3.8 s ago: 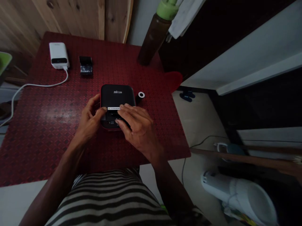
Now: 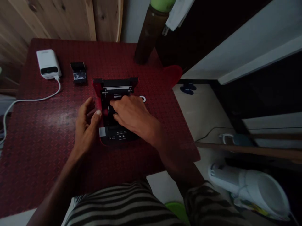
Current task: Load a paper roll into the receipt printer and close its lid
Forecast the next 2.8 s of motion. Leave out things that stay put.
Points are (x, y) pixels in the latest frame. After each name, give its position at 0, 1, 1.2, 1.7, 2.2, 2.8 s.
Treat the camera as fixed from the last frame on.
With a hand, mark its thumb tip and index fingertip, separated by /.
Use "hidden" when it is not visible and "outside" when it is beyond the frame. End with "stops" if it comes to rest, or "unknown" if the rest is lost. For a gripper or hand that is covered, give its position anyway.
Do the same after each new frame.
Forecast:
black-wrapped paper roll: (142, 100) (142, 100) (142, 100) (158, 96) (117, 112) (114, 114)
black-wrapped paper roll: (112, 111) (141, 120) (142, 119) (142, 119) hidden hidden
left hand: (102, 107)/(95, 97) (104, 112)/(100, 101) (105, 112)/(101, 101) (106, 112)/(102, 101) (105, 114)/(102, 103) (103, 113)/(101, 103)
right hand: (114, 111)/(108, 112) (144, 125)/(137, 114) (152, 115)/(146, 107) (153, 102)/(152, 94) (124, 115)/(117, 118) (120, 108)/(113, 112)

